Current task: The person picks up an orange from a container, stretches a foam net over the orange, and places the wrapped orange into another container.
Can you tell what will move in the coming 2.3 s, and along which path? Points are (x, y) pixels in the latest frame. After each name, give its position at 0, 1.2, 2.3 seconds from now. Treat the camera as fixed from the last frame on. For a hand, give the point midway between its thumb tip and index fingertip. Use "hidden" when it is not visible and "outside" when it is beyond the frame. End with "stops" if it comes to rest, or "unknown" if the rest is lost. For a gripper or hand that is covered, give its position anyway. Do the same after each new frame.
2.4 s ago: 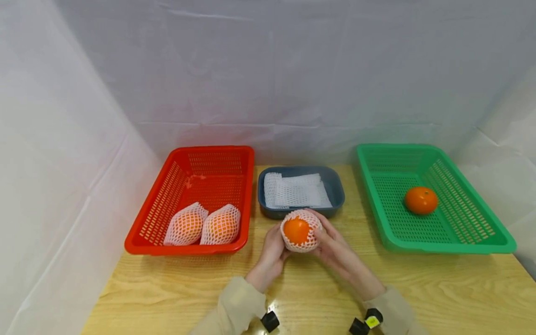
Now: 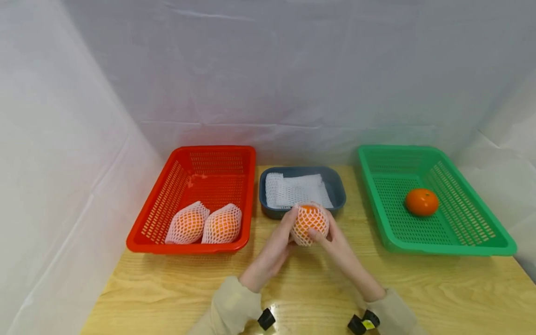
orange in white foam net: (309, 224) (298, 228) (220, 168)
left hand: (292, 207) (295, 217) (219, 163)
right hand: (301, 215) (298, 225) (386, 167)

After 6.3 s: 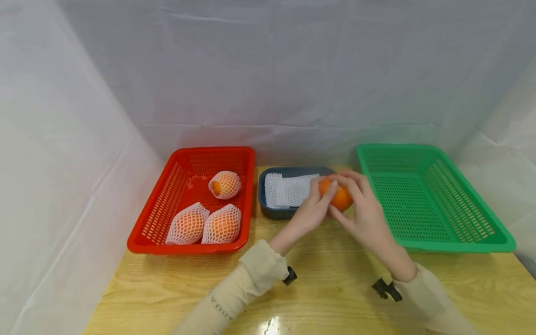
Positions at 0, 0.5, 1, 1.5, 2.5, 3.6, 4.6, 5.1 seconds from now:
orange: (336, 194) (324, 200) (323, 211) (312, 227) (304, 248) (303, 253) stops
left hand: (323, 180) (319, 190) (316, 208) (304, 224) (296, 240) stops
right hand: (322, 192) (326, 191) (313, 206) (304, 224) (299, 243) (311, 199) (305, 188) (307, 185)

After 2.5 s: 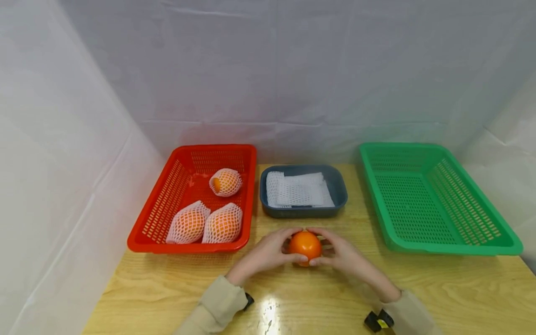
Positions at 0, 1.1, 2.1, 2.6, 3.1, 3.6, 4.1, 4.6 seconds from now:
white foam net: (301, 189) (301, 189) (301, 189) (299, 189) (301, 184) (297, 191) (298, 208) (315, 208)
left hand: (297, 240) (297, 241) (298, 242) (299, 242) (298, 239) (291, 222) (289, 206) (288, 204)
right hand: (300, 243) (313, 199) (307, 187) (309, 185) (314, 180) (312, 188) (303, 204) unknown

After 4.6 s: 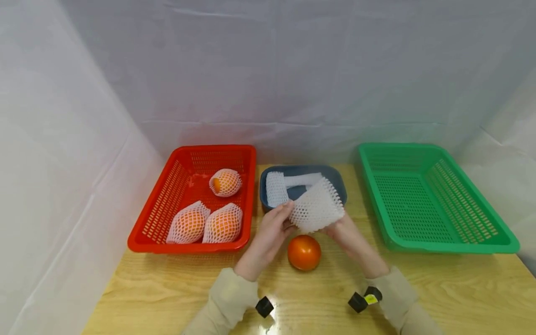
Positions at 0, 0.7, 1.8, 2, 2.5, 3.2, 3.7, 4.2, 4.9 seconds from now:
orange: (304, 253) (304, 253) (304, 253) (304, 253) (304, 253) (304, 253) (306, 254) (304, 256) (305, 234)
white foam net: (317, 207) (308, 220) (302, 221) (303, 225) (304, 241) (302, 250) (304, 250) (303, 250) (306, 233)
left hand: (288, 204) (291, 207) (287, 205) (284, 208) (285, 222) (285, 230) (284, 230) (284, 231) (283, 214)

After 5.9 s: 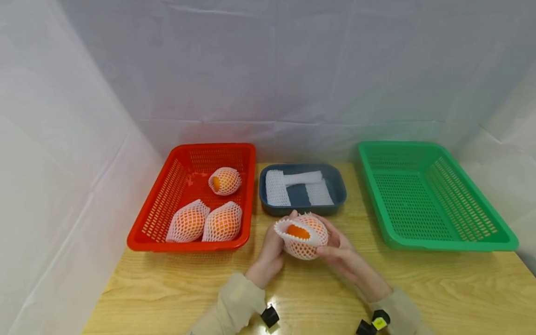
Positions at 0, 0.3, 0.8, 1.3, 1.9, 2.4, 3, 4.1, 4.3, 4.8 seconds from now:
orange: (305, 236) (306, 232) (306, 228) (301, 227) (299, 227) (303, 238) (304, 238) (307, 223) (314, 220) (314, 219)
white foam net: (302, 236) (303, 232) (303, 228) (299, 227) (297, 228) (303, 238) (306, 239) (307, 224) (315, 220) (316, 219)
right hand: (303, 229) (305, 227) (307, 225) (311, 223) (308, 226) (307, 226) (317, 223) (303, 221) (308, 217) (310, 216)

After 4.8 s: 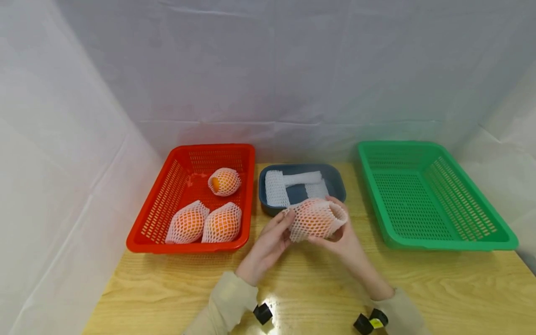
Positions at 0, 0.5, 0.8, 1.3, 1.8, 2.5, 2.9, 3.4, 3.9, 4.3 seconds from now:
orange: (314, 220) (317, 222) (312, 225) (311, 226) (306, 228) (308, 227) (309, 221) (304, 218) (244, 165) (200, 162)
white foam net: (316, 220) (319, 222) (312, 225) (313, 226) (306, 230) (306, 226) (309, 220) (304, 216) (245, 162) (200, 161)
left hand: (290, 210) (292, 211) (289, 208) (286, 207) (287, 215) (299, 211) (300, 214) (299, 214) (238, 165) (196, 160)
right hand: (310, 216) (311, 217) (305, 221) (306, 221) (301, 222) (301, 225) (304, 222) (302, 221) (295, 227) (296, 226)

